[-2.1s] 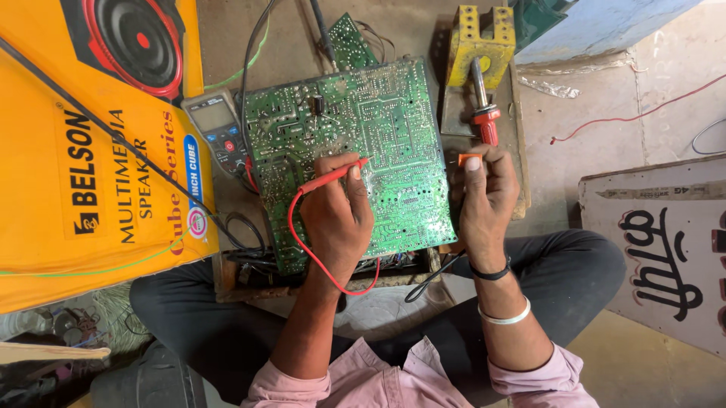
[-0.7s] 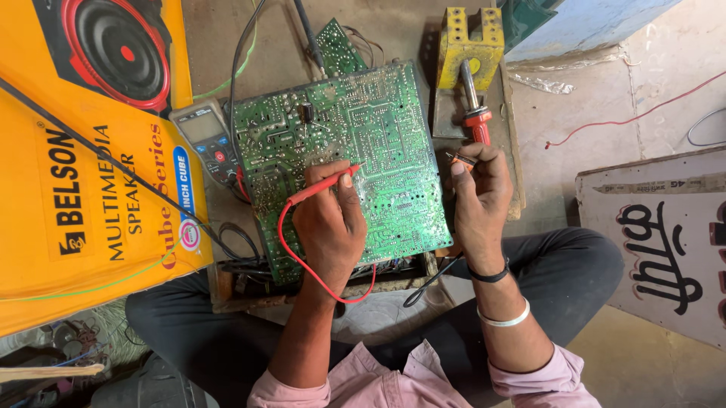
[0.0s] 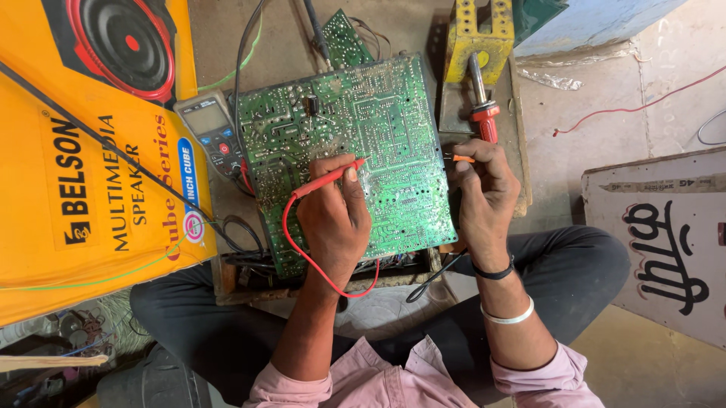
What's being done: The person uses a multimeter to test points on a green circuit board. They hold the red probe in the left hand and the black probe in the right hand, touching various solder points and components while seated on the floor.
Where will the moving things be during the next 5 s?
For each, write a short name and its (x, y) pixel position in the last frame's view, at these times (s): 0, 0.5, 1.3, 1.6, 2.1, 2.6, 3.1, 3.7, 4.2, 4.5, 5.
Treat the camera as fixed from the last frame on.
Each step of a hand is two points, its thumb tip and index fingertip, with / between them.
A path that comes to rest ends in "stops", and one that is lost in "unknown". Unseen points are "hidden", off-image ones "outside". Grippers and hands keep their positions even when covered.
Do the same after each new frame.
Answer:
small orange plastic component: (463, 159) (461, 157) (466, 154) (477, 159) (465, 155) (460, 155) (458, 156) (460, 154) (469, 151) (462, 153) (455, 154)
right hand: (462, 162)/(459, 152) (454, 165)/(465, 150) (460, 166)/(468, 145) (490, 160)/(472, 150) (464, 162)/(462, 148) (458, 161)/(461, 147) (456, 162)/(459, 149) (460, 160)/(467, 139) (467, 158)/(470, 137) (463, 159)/(473, 135) (456, 160)/(469, 142)

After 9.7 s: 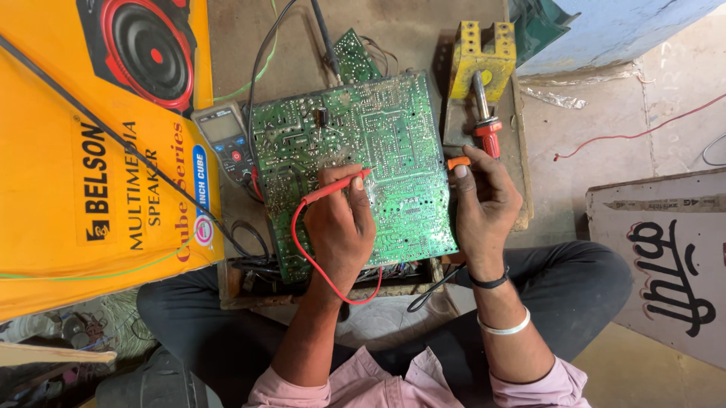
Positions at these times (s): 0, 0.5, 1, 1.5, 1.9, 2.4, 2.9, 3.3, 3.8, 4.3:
small orange plastic component: (458, 162) (457, 162) (456, 162) (458, 181) (469, 181) (465, 177) (464, 173) (461, 172) (458, 172) (452, 177)
right hand: (460, 168)/(468, 148) (457, 168)/(466, 149) (459, 167)/(468, 150) (461, 187)/(467, 170) (470, 190)/(475, 173) (467, 184)/(475, 170) (466, 181)/(473, 166) (462, 178)/(471, 165) (457, 180)/(469, 166) (451, 185)/(464, 173)

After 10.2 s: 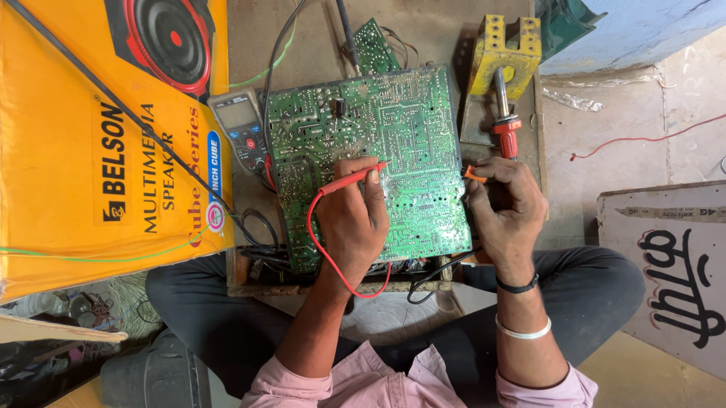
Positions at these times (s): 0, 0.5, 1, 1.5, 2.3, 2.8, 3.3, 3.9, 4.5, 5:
small orange plastic component: (473, 175) (475, 179) (471, 187) (470, 187) (468, 184) (468, 184) (470, 191) (471, 191) hidden hidden

